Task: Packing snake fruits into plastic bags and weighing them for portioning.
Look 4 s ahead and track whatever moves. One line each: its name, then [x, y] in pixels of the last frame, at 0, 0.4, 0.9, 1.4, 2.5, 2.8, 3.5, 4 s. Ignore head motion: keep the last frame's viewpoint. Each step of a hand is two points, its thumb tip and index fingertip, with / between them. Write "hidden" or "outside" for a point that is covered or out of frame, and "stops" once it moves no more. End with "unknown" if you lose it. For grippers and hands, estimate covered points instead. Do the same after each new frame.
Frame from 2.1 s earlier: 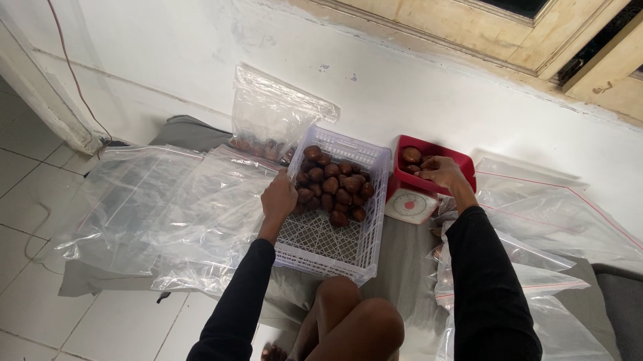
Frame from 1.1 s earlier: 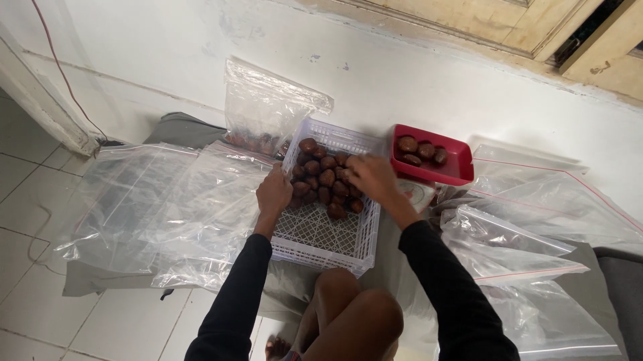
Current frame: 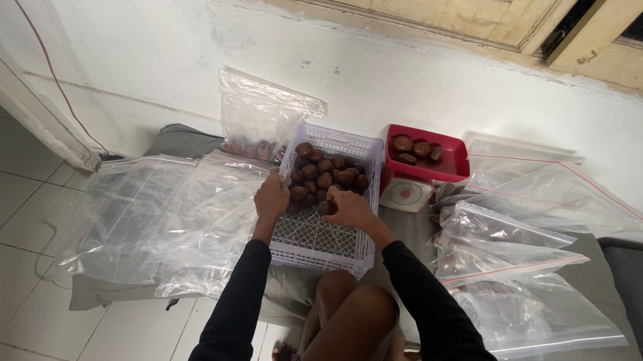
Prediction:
brown snake fruit: [327, 208] [394, 147] [431, 159] [427, 162] stops
brown snake fruit: hidden hidden hidden hidden hidden [299, 189] [340, 153] [451, 156]
right hand: [323, 217]/[329, 199] [387, 158]/[398, 139] [427, 165]/[443, 158] [425, 163]/[432, 164] [322, 193]/[322, 184] [302, 202]/[296, 182] [338, 165]/[345, 148] [443, 167]/[452, 151]

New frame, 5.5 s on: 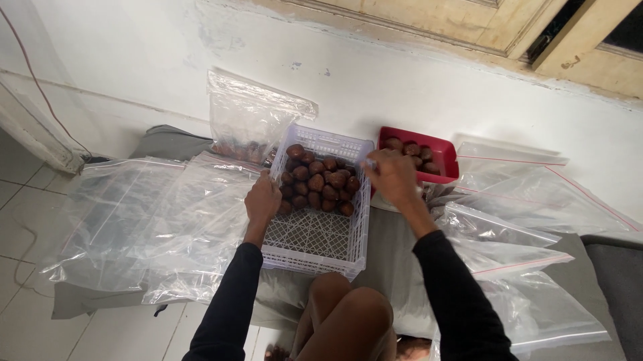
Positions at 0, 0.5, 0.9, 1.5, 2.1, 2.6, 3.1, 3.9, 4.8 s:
clear zip bag with red seal: [195, 226] [195, 226] [195, 226] [195, 226] [195, 226] [194, 226] [207, 220] [213, 212] [208, 194]
left hand: [272, 182]/[269, 173] [275, 186]/[267, 173] [273, 188]/[265, 172] [271, 190]/[265, 173] [264, 178]/[263, 175] [218, 222]/[203, 211] [193, 195]/[192, 193] [199, 185]/[199, 179] [186, 174]/[185, 175]
right hand: [366, 164]/[369, 159] [330, 212]/[335, 203] [330, 208]/[336, 205] stops

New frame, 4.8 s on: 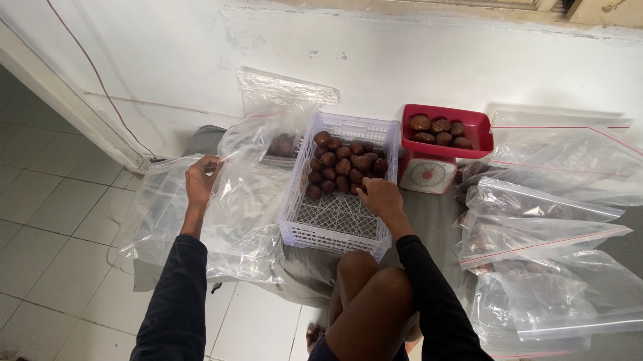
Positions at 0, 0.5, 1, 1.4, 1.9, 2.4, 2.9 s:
clear zip bag with red seal: [244, 180] [230, 176] [251, 179] [265, 209] [301, 179] [313, 170] [349, 173]
left hand: [224, 163]/[223, 164] [225, 165]/[221, 159] [250, 156]/[257, 153] [266, 180]/[277, 187] [209, 164]/[249, 158] [234, 163]/[240, 141] [311, 216]/[302, 143]
right hand: [359, 189]/[366, 187] [359, 189]/[366, 188] [356, 189]/[363, 182] [341, 188]/[368, 152] [381, 158]/[385, 167] [399, 151]/[408, 159] [379, 192]/[389, 190]

